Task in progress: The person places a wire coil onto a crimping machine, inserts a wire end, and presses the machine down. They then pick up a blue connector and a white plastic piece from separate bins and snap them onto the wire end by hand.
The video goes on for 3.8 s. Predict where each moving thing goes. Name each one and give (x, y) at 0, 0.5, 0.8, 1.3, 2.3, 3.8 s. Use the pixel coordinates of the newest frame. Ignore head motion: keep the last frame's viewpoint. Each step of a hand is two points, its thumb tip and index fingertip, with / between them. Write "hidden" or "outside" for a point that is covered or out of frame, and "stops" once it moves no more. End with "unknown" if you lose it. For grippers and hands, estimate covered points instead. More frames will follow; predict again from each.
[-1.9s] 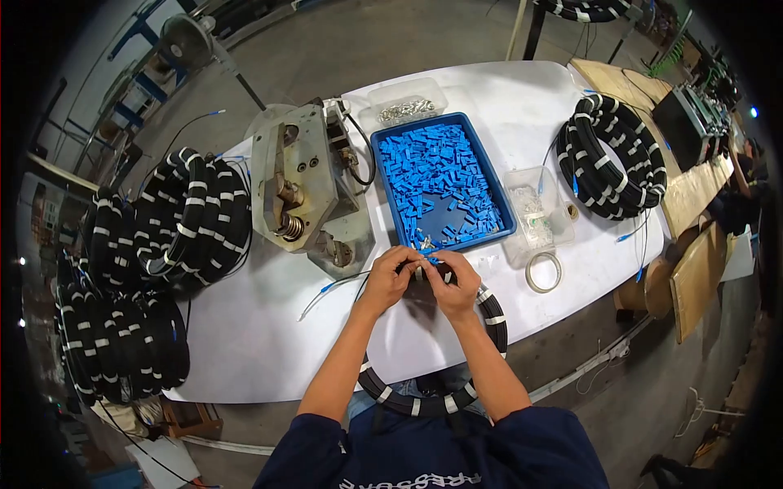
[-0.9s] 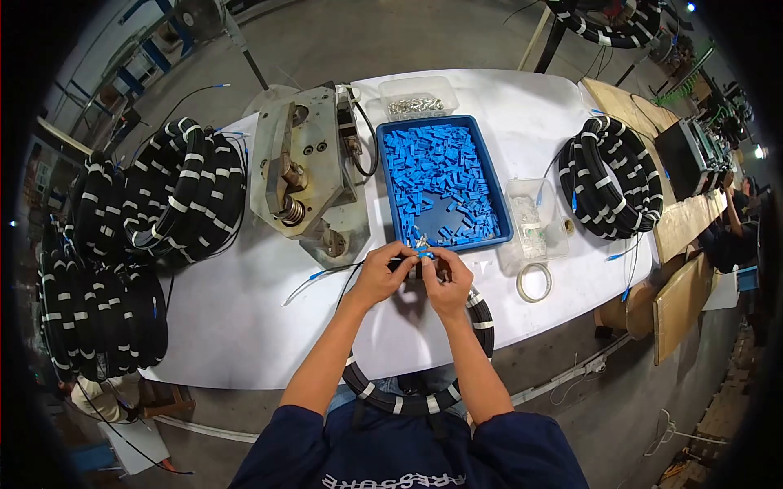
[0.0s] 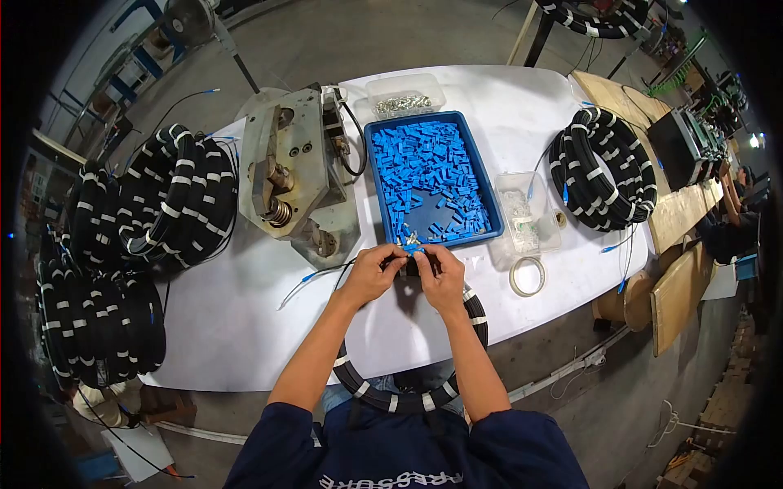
black cable coil with white tape bands: (409, 340) (411, 340) (411, 341) (410, 339) (409, 335) (403, 310)
left hand: (403, 260)/(403, 256) (404, 256)/(404, 251) (402, 256)/(397, 231) (406, 258)/(406, 251) stops
right hand: (418, 254)/(421, 251) (419, 251)/(419, 252) (431, 244)/(425, 247) (432, 241)/(427, 247) (428, 243)/(423, 248) (422, 247)/(418, 253)

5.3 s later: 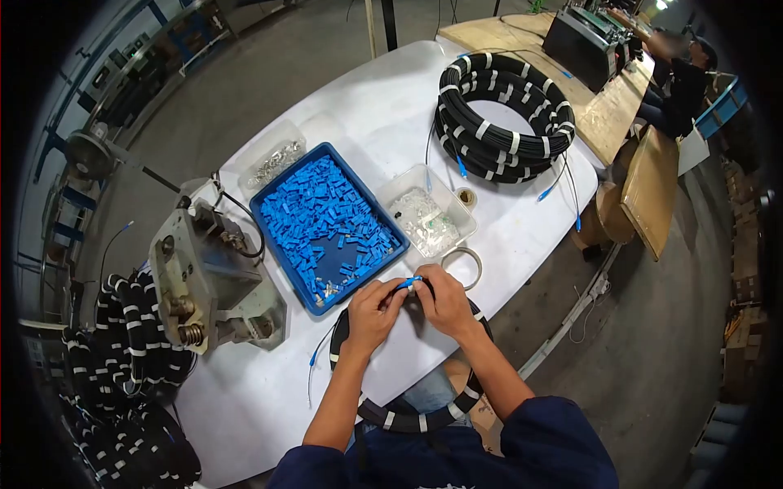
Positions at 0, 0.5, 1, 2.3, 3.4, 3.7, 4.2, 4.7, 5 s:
black cable coil with white tape bands: (412, 357) (411, 317) (402, 296) (403, 300) (409, 310) (410, 310) (410, 309) (411, 319) (410, 322)
blue connector housing: (409, 282) (396, 267) (404, 261) (405, 260) (404, 259) (403, 260) (402, 258) (390, 262) (392, 259)
left hand: (404, 292)/(403, 282) (399, 270)/(399, 258) (403, 266)/(404, 253) (405, 264)/(403, 254) (401, 265)/(400, 258) (400, 265)/(398, 259) (401, 261)/(397, 256) (388, 265)/(390, 256) (388, 263)/(392, 247)
right hand: (417, 283)/(420, 277) (424, 277)/(428, 270) (437, 268)/(446, 251) (424, 234)/(421, 227) (422, 230)/(417, 225) (422, 237)/(419, 233) (418, 232)/(417, 231) (401, 249)/(399, 241) (404, 246)/(399, 238)

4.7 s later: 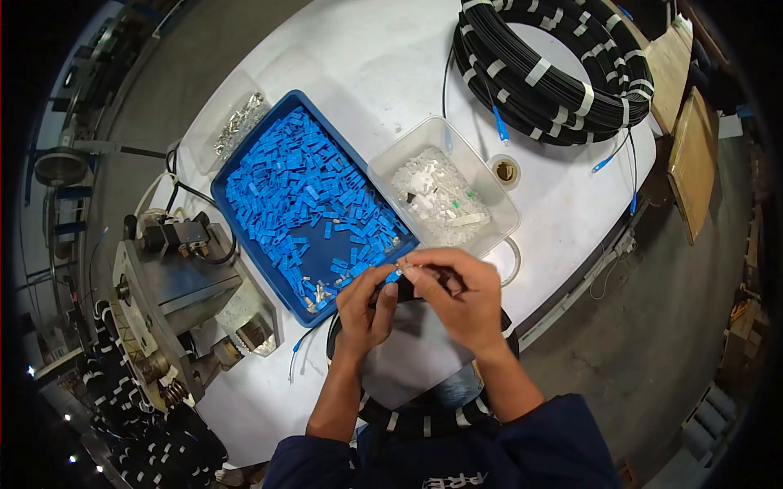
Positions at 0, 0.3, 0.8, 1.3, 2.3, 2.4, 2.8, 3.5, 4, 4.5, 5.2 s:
black cable coil with white tape bands: (422, 361) (421, 367) (422, 365) (421, 367) (421, 364) (420, 365) (421, 365) (418, 367) (414, 389) (410, 380) (339, 422)
blue connector housing: (394, 276) (397, 272) (399, 270) (400, 269) (396, 259) (395, 260) (396, 261) (398, 262) (394, 284) (401, 295) hidden
left hand: (391, 281)/(394, 266) (391, 281)/(396, 257) (391, 279)/(397, 255) (392, 280)/(396, 255) (389, 273)/(392, 254) (390, 273)/(393, 254) (390, 274)/(394, 255) (392, 274)/(394, 254) (367, 318)/(345, 297) (351, 352)/(301, 340) (288, 407)/(270, 395)
right hand: (408, 273)/(405, 258) (413, 268)/(405, 253) (417, 265)/(406, 255) (413, 265)/(402, 257) (398, 275)/(402, 242) (400, 273)/(403, 242) (398, 273)/(398, 246) (400, 275)/(397, 257) (403, 294)/(395, 282) (411, 302)/(404, 295) (303, 374)/(293, 353)

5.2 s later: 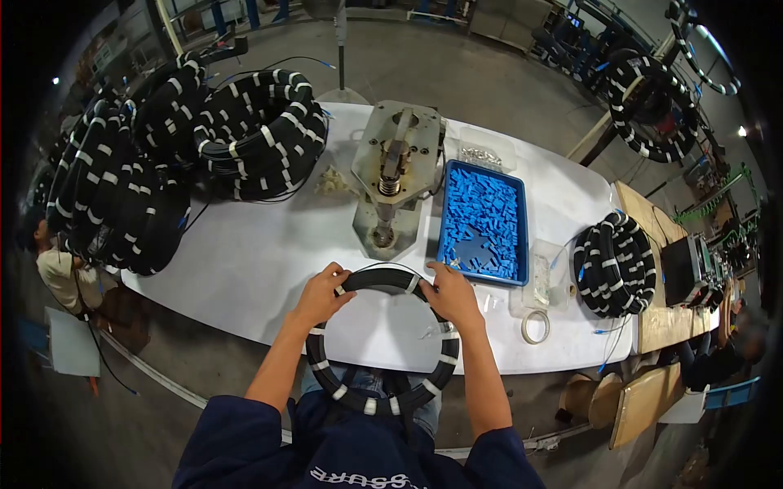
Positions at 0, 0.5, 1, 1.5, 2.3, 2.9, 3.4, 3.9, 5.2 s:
black cable coil with white tape bands: (383, 341) (363, 342) (368, 335) (364, 335) (354, 334) (350, 329) (346, 328) (347, 329) (361, 326)
left hand: (353, 297)/(350, 276) (375, 290)/(377, 261) (374, 272)/(372, 258) (352, 260)/(351, 257) (360, 250)/(361, 247) (370, 241)/(372, 240) (370, 239)/(369, 240) (369, 246)/(367, 245) (370, 238)/(370, 240)
right hand: (424, 283)/(430, 268) (389, 295)/(396, 276) (417, 306)/(438, 291) (411, 290)/(421, 283) (398, 257)/(403, 244) (398, 257)/(411, 250) (396, 245)/(401, 239) (403, 257)/(407, 248) (406, 247)/(409, 243)

